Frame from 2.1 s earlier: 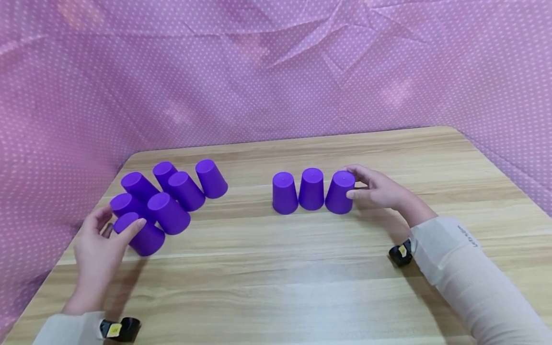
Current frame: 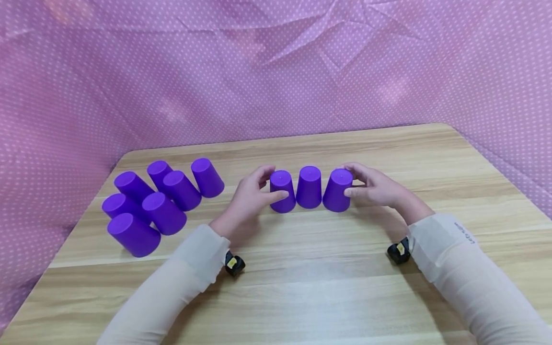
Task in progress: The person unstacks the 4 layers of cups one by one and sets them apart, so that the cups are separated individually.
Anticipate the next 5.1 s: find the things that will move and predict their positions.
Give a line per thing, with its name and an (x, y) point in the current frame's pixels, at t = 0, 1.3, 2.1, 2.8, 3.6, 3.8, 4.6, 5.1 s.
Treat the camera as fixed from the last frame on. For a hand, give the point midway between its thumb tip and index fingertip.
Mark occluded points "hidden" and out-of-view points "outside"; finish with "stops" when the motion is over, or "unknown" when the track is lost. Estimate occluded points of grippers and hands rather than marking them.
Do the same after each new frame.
purple plastic cup: (282, 192) (265, 185) (222, 181) (212, 185) stops
purple plastic cup: (208, 177) (208, 177) (203, 171) (199, 166) stops
left hand: (278, 179) (262, 173) (214, 169) (203, 173) (202, 174) (201, 171) (218, 164) (254, 168)

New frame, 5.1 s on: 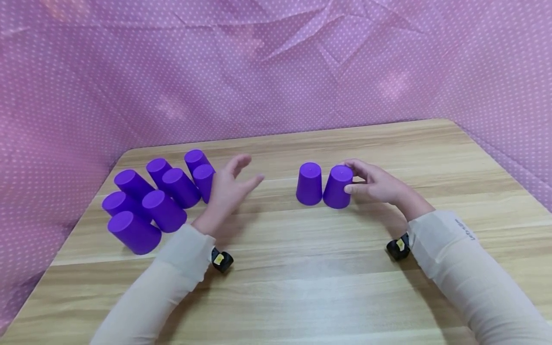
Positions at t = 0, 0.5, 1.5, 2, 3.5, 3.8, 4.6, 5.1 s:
purple plastic cup: (310, 183) (310, 183) (310, 184) (307, 184) (222, 191) (210, 198) (192, 204) (192, 205)
left hand: (254, 166) (288, 172) (308, 172) (305, 171) (216, 180) (203, 186) (183, 193) (182, 196)

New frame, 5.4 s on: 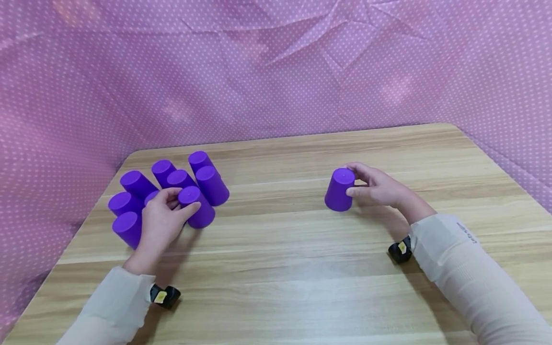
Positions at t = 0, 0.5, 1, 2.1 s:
purple plastic cup: (340, 190) (340, 189) (326, 178) (233, 165)
right hand: (339, 182) (339, 182) (327, 168) (227, 156)

